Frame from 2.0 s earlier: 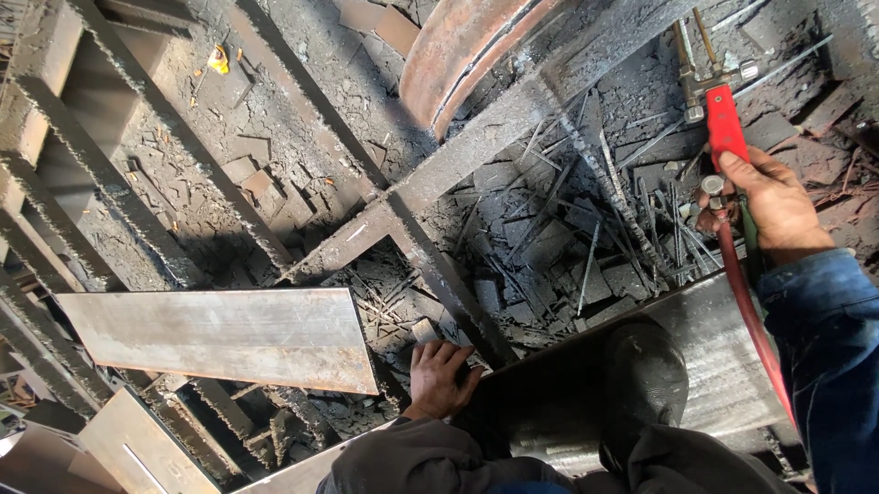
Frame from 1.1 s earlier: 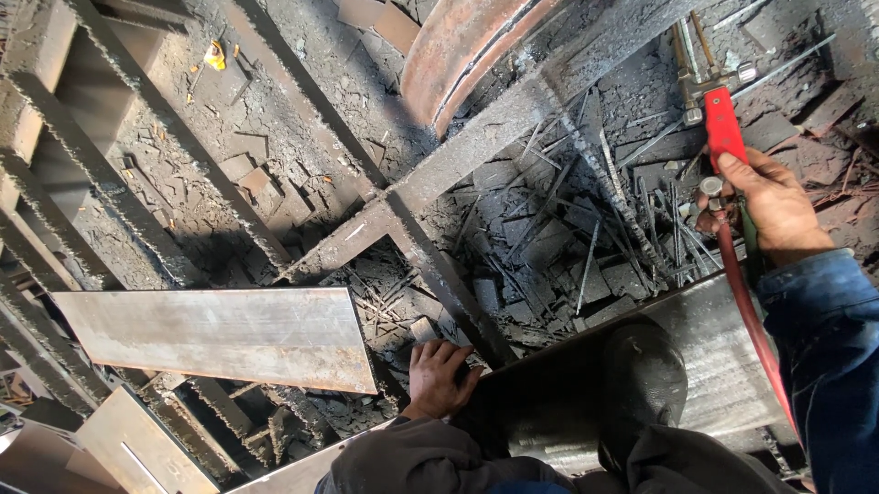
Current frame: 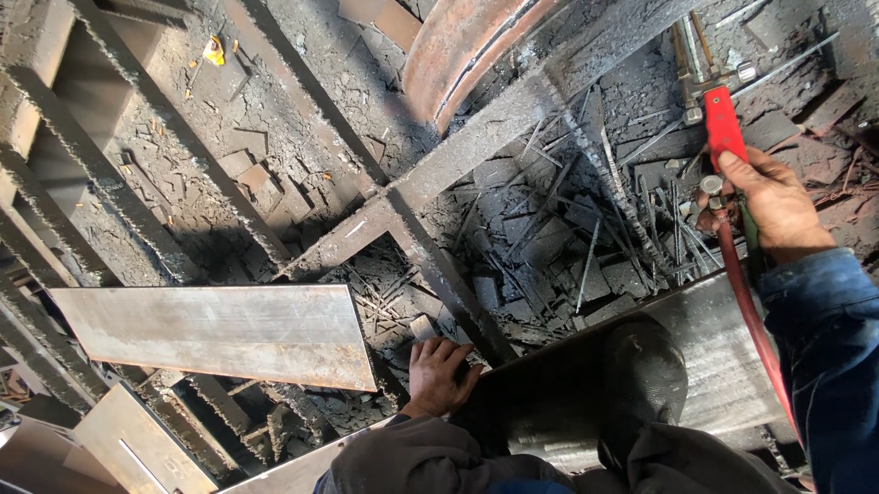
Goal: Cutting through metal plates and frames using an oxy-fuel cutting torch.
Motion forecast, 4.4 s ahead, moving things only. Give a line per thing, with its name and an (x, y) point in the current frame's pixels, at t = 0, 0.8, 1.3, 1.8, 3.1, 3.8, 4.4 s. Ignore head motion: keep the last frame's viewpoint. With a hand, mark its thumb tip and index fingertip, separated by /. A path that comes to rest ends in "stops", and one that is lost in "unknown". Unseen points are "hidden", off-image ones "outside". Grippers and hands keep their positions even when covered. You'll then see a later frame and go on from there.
right hand: (725, 156)/(712, 153) (729, 159)/(714, 157) (735, 161)/(715, 158) (740, 168)/(719, 163) (739, 170)/(707, 169) (749, 168)/(708, 171) (751, 167)/(710, 170)

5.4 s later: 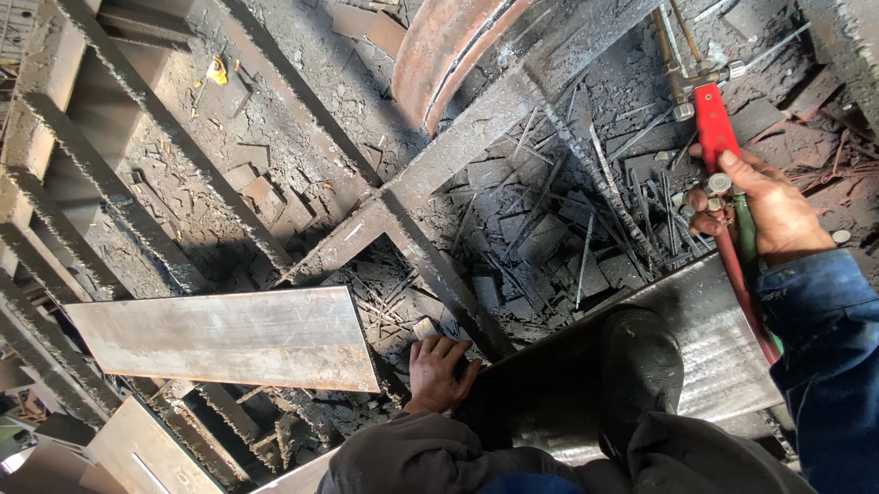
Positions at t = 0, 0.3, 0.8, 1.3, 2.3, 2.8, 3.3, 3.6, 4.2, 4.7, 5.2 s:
red-handled oxy-fuel cutting torch: (714, 119) (715, 118) (713, 118) (707, 116) (704, 112) (700, 111) (698, 111) (696, 112) (701, 118) (712, 122) (714, 127)
right hand: (726, 152)/(693, 156) (724, 153)/(695, 155) (717, 156)/(696, 154) (708, 156)/(691, 152) (703, 152)/(694, 149) (698, 152)/(689, 148) (697, 152)/(688, 152) (696, 152)/(688, 150) (701, 157)/(693, 156) (714, 161)/(708, 169) (717, 166)/(709, 173)

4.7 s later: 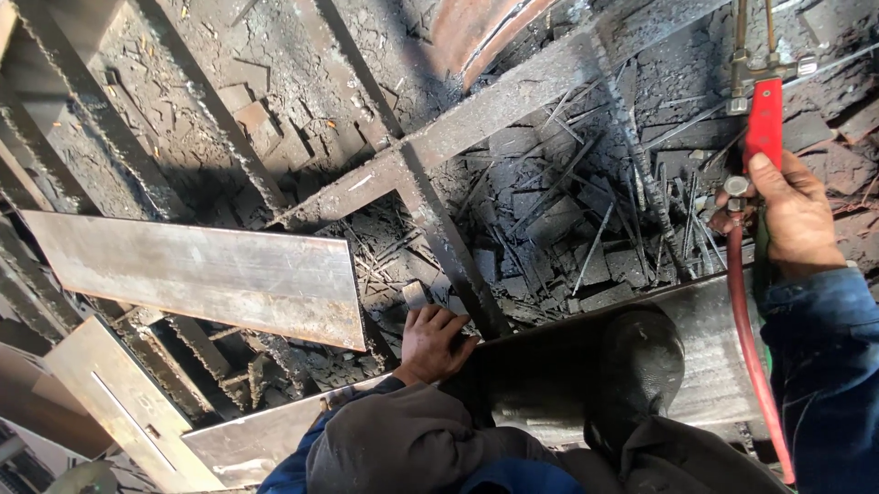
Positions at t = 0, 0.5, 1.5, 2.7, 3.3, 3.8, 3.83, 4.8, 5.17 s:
right hand: (756, 158)/(746, 166) (758, 163)/(747, 169) (749, 160)/(741, 166) (748, 156)/(737, 157) (750, 154)/(735, 156) (756, 154)/(739, 156) (756, 154)/(738, 156) (781, 163)/(749, 154) (780, 168)/(746, 158)

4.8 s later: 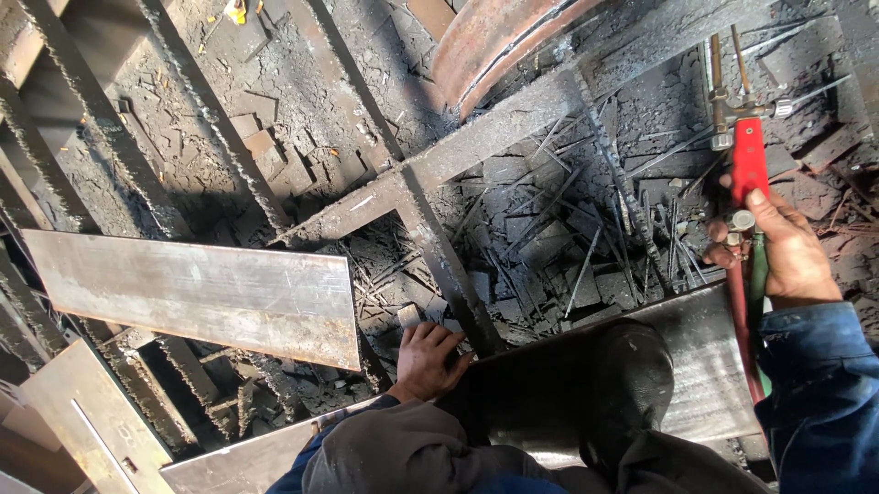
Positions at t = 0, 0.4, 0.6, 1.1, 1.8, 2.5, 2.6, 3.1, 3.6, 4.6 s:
red-handled oxy-fuel cutting torch: (749, 154) (746, 156) (746, 156) (747, 155) (747, 155) (786, 214) (782, 242) (761, 265) (720, 177) (715, 165)
right hand: (755, 192)/(726, 184) (754, 196)/(724, 187) (755, 194)/(723, 187) (757, 193)/(724, 184) (755, 193)/(725, 185) (766, 256)/(754, 252) (762, 284)/(753, 275) (737, 312)/(740, 296) (702, 231)/(706, 213) (695, 213)/(702, 198)

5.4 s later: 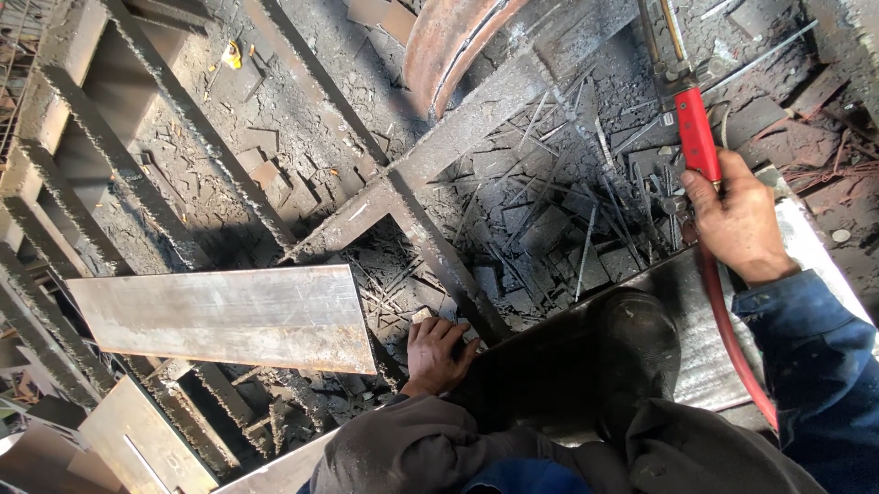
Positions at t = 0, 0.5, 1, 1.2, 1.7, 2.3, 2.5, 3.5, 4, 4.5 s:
red-handled oxy-fuel cutting torch: (696, 129) (693, 123) (684, 129) (681, 131) (676, 135) (670, 137) (668, 139) (675, 131) (676, 125) (679, 121)
right hand: (684, 177)/(695, 160) (681, 174)/(688, 161) (675, 180)/(679, 165) (673, 182)/(677, 165) (670, 184)/(676, 165) (663, 188)/(671, 166) (663, 189)/(671, 168) (667, 179)/(677, 159) (667, 171)/(679, 151) (667, 168)/(678, 151)

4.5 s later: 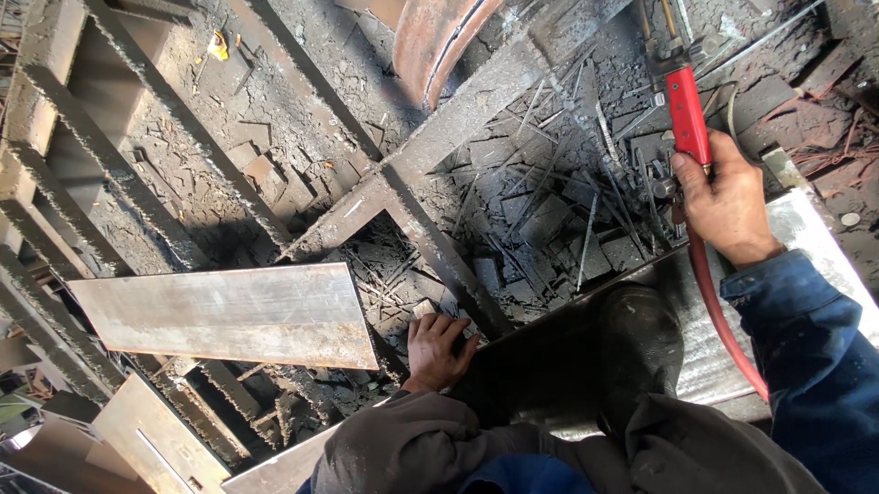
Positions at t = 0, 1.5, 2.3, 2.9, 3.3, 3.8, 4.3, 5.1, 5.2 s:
red-handled oxy-fuel cutting torch: (687, 110) (657, 143) (649, 148) (645, 155) (643, 157) (639, 161) (636, 164) stops
right hand: (673, 160)/(685, 141) (652, 194)/(666, 175) (646, 199)/(662, 171) (642, 204)/(659, 174) (641, 206)/(657, 175) (638, 209)/(655, 173) (636, 211)/(656, 173) stops

